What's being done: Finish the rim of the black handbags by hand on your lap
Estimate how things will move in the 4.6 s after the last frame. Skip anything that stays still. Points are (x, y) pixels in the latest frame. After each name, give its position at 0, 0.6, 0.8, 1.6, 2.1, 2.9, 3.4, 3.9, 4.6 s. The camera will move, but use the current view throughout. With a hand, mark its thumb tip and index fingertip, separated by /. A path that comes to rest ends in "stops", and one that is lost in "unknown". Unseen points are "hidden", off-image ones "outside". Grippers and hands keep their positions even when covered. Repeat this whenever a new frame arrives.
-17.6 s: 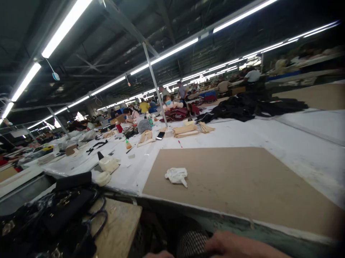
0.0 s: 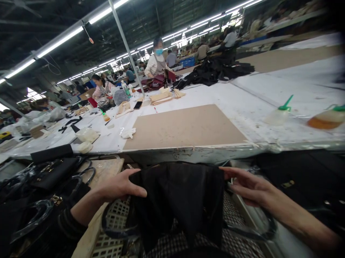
black handbag: (178, 204) (188, 208) (183, 208) (177, 201) (175, 204) (176, 210) (174, 211) (174, 210) (177, 204)
left hand: (148, 193)/(149, 184) (165, 211)/(167, 199) (160, 214)/(162, 199) (148, 191)/(149, 194) (152, 193)/(151, 192) (161, 188)/(156, 191) (154, 199)/(157, 195) (153, 197)/(158, 191) (161, 188)/(158, 189)
right hand: (226, 185)/(218, 171) (185, 182)/(179, 175) (175, 184)/(176, 183) (169, 180)/(172, 181) (168, 181)/(169, 182) (169, 185)/(170, 187) (167, 187)/(169, 189) (167, 187)/(167, 188) (170, 181)/(172, 183)

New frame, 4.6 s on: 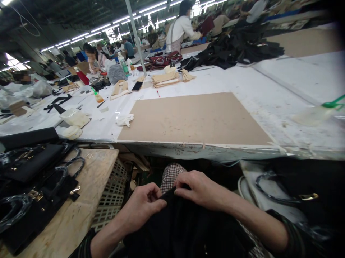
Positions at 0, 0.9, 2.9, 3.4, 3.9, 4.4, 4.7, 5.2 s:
black handbag: (186, 228) (187, 239) hidden hidden (160, 238) outside outside outside
left hand: (165, 202)/(161, 201) (160, 208)/(154, 207) unknown
right hand: (177, 191)/(179, 193) (178, 190)/(176, 184) unknown

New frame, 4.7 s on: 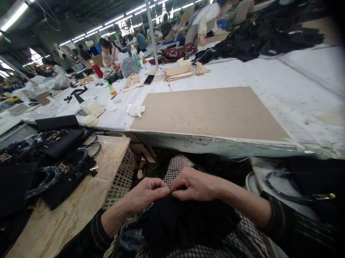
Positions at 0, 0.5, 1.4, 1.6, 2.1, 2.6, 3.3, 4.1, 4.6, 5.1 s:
black handbag: (186, 224) (189, 225) (182, 204) (181, 204) (183, 204) (183, 203) (182, 200) (184, 202) (185, 205) (203, 215)
left hand: (170, 191)/(168, 197) (171, 199)/(167, 199) (162, 189)/(160, 188) (161, 189)/(159, 189) (163, 188)/(159, 188) (162, 188)/(159, 187) (163, 194)/(172, 176) (179, 171)/(176, 174) (181, 180)/(186, 174) (186, 197)/(196, 172)
right hand: (179, 194)/(179, 203) (177, 194)/(174, 199) (182, 175)/(186, 172) (179, 175)/(186, 175) (187, 177)/(190, 181) (188, 177)/(192, 179) (187, 169)/(187, 170) (193, 169)/(191, 165) (230, 211)/(219, 181) (249, 219)/(227, 198)

